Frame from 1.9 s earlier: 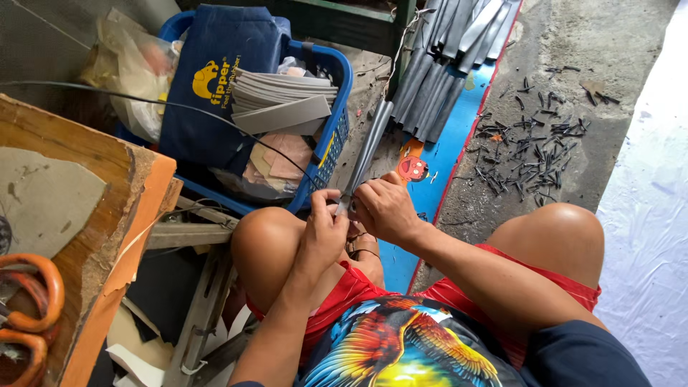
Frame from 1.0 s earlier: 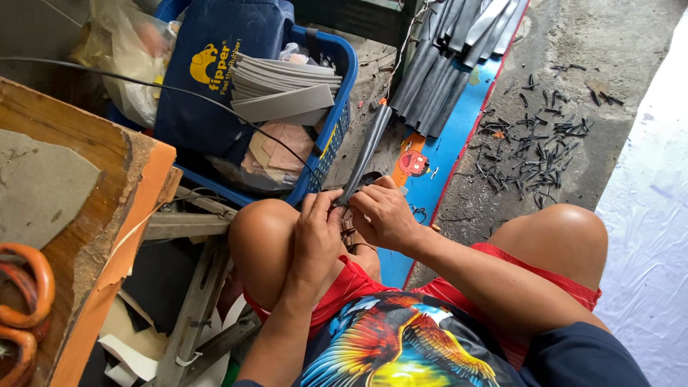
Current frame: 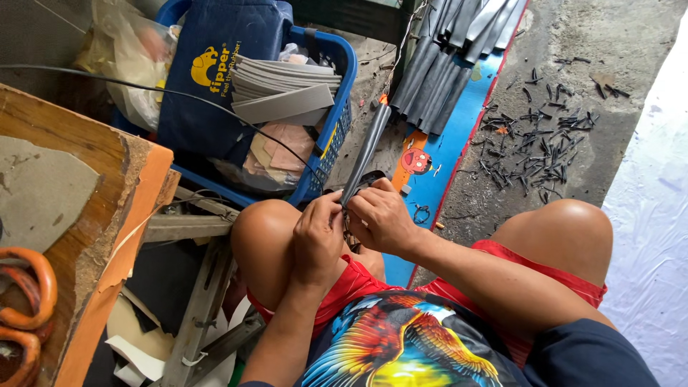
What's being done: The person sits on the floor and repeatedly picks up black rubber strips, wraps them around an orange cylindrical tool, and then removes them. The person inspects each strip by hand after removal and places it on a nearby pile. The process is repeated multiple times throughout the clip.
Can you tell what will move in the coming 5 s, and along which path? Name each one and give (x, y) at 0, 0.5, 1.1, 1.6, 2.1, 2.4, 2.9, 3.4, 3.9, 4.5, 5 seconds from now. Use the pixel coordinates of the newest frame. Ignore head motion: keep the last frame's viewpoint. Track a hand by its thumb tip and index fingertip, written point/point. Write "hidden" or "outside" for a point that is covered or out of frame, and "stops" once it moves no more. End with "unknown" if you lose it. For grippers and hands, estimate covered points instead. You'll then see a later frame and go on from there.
black rubber strip: (364, 156) (356, 152) (357, 150) (357, 154) (359, 157) (363, 158) (342, 216) (368, 239) (413, 121) (386, 135) (400, 110)
orange plastic tool on a wire: (383, 99) (379, 97) (369, 102) (372, 102) (380, 100) (377, 99) (367, 129) (384, 115) stops
left hand: (338, 210)/(340, 211) (329, 200)/(328, 186) (336, 201)/(344, 190) (331, 202)/(336, 189) (343, 193)/(342, 206) (347, 198)/(345, 213) (324, 257)/(319, 273) (362, 234)/(385, 223) (407, 112)/(410, 124) (394, 105)/(395, 123) (408, 112)/(411, 109)
right hand: (349, 210)/(354, 216) (343, 214)/(352, 207) (347, 200)/(348, 195) (350, 197)/(350, 199) (349, 177)/(343, 179) (364, 129)/(365, 130) (361, 161)/(348, 163) (407, 198)/(390, 191) (428, 130)/(435, 99) (414, 110)/(432, 62) (418, 117)/(431, 112)

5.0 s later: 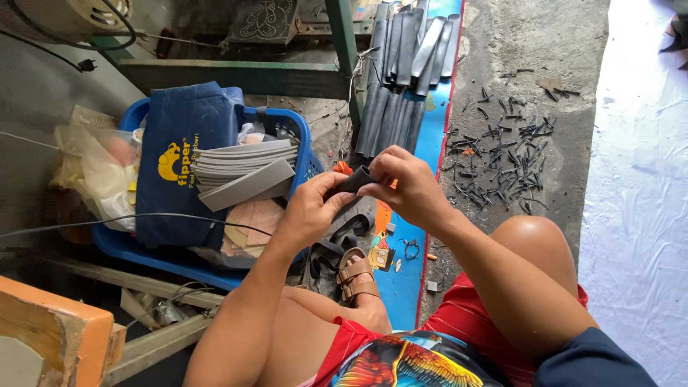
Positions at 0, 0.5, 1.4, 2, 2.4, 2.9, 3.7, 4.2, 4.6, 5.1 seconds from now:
black rubber strip: (346, 187) (352, 198) (330, 230) (324, 180) (318, 167) (326, 154) (333, 151) (357, 157) (504, 255) (505, 258)
left hand: (353, 189)/(356, 184) (354, 203)/(359, 194) (350, 195)/(356, 200) (305, 158)/(301, 151) (278, 150)/(246, 136) (272, 148)/(254, 145) (290, 160)/(268, 153) (305, 171)/(294, 172) (444, 246)/(439, 253) (455, 258)/(450, 265)
right hand: (365, 189)/(375, 182) (370, 170)/(372, 191) (370, 180)/(360, 183) (348, 200)/(348, 195) (359, 183)/(355, 176) (380, 167)/(399, 148) (384, 161)/(383, 147) (417, 155)/(415, 142) (575, 262)/(593, 251) (565, 258)/(582, 254)

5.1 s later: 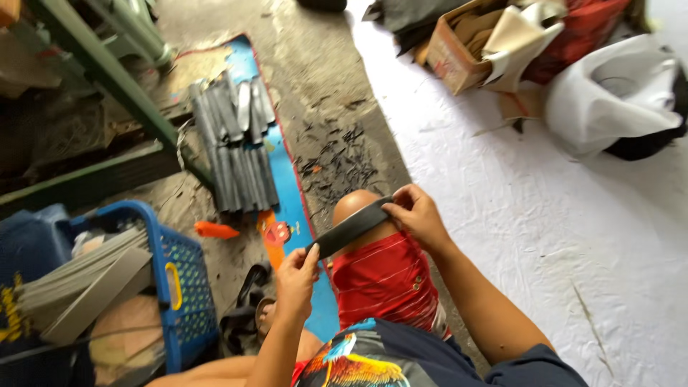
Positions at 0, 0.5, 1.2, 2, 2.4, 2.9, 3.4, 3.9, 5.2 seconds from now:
black rubber strip: (350, 228) (347, 227) (351, 235) (353, 231) (347, 230) (317, 263) (344, 233) (340, 226) (343, 231)
left hand: (317, 248)/(319, 256) (312, 243)/(314, 247) (297, 255)/(298, 258) (306, 248)/(311, 249) (295, 244)/(291, 246) (326, 258)/(315, 231) (302, 248)/(289, 239) (307, 245)/(296, 244) (301, 247)/(297, 255)
right hand: (384, 205)/(392, 197) (385, 201)/(393, 203) (398, 204)/(401, 203) (394, 201)/(392, 202) (391, 204)/(389, 202) (353, 273)/(340, 228) (393, 209)/(400, 203) (383, 213)/(389, 207) (387, 212)/(389, 211)

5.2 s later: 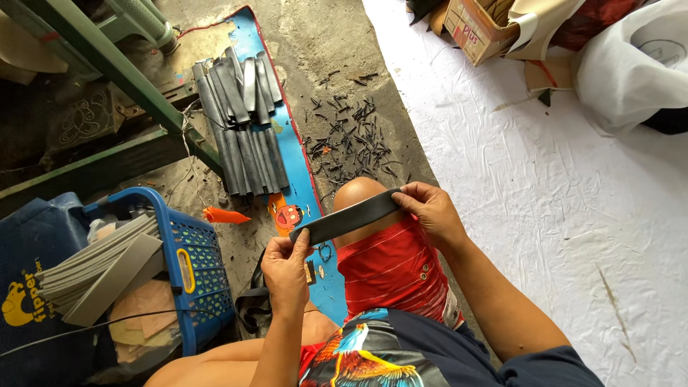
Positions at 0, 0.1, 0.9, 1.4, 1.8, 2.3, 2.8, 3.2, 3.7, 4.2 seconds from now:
black rubber strip: (347, 217) (348, 217) (354, 213) (361, 205) (357, 209) (244, 201) (188, 234) (192, 234) (212, 245) (132, 238)
left hand: (304, 233)/(300, 242) (305, 233)/(301, 241) (304, 233)/(306, 236) (299, 223)/(300, 231) (300, 227)/(301, 234) (207, 231)/(148, 179) (143, 212)/(129, 213) (171, 216)/(161, 213) (172, 215)/(169, 215) (125, 226)/(118, 211)
right hand: (394, 196)/(397, 195) (394, 196)/(398, 194) (399, 185)/(397, 185) (418, 171)/(416, 172) (411, 187)/(408, 186) (309, 190)/(305, 172) (184, 249)/(185, 231) (173, 235)/(166, 224) (181, 233)/(188, 243) (185, 241)/(188, 245)

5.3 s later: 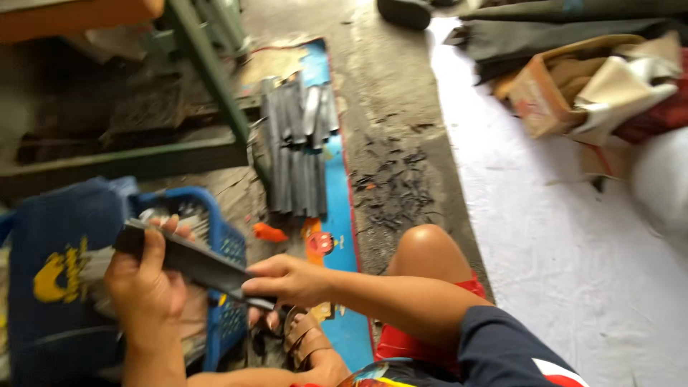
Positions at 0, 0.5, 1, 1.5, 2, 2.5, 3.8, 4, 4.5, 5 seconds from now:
black rubber strip: (196, 263) (223, 273) (281, 131) (252, 108) (252, 108) hidden hidden hidden hidden hidden
black rubber strip: hidden hidden hidden (320, 181) (320, 181) (314, 177) (284, 190) (279, 186) (279, 225) (273, 252)
orange plastic tool on a wire: (269, 232) (269, 232) (269, 232) (269, 232) (269, 232) (269, 232) (275, 231) (283, 232) (263, 237) (263, 251)
left hand: (158, 230)/(156, 223) (170, 254)/(199, 243) (178, 248)/(168, 229) (191, 242)/(178, 229) (202, 233)/(194, 225) (233, 235)/(233, 225) (280, 224)/(272, 206) (283, 225)/(279, 218) (263, 225)/(263, 230) (261, 235)/(262, 222)
right hand: (244, 288)/(246, 300) (263, 257)/(236, 300) (290, 149)/(288, 141) (317, 164)/(326, 169) (320, 190)/(332, 184) (316, 174)/(315, 171) (296, 225)/(291, 216) (286, 218)/(293, 213) (264, 240)/(263, 231) (265, 267)/(260, 267)

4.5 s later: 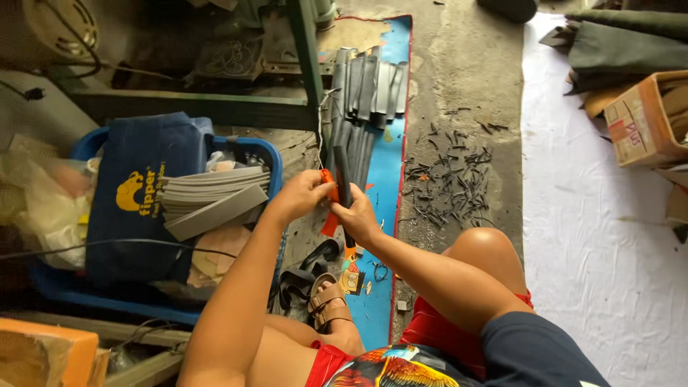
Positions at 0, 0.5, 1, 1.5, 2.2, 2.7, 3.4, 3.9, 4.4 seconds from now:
black rubber strip: (345, 193) (336, 218) (340, 196) (339, 192) (334, 196) (331, 191) (333, 154) (328, 177) (325, 198)
orange plastic tool on a wire: (330, 201) (325, 215) (322, 205) (323, 202) (320, 202) (316, 205) (314, 168) stops
left hand: (333, 189)/(330, 194) (327, 199)/(328, 186) (321, 204)/(322, 196) (323, 212)/(307, 168) (313, 212)/(319, 181) (320, 212)/(315, 181) unknown
right hand: (329, 204)/(331, 195) (327, 230)/(323, 228) (330, 206)/(328, 208) (328, 199)/(327, 200) (326, 204)/(325, 206) (322, 204)/(321, 205) (324, 169)/(325, 177) unknown

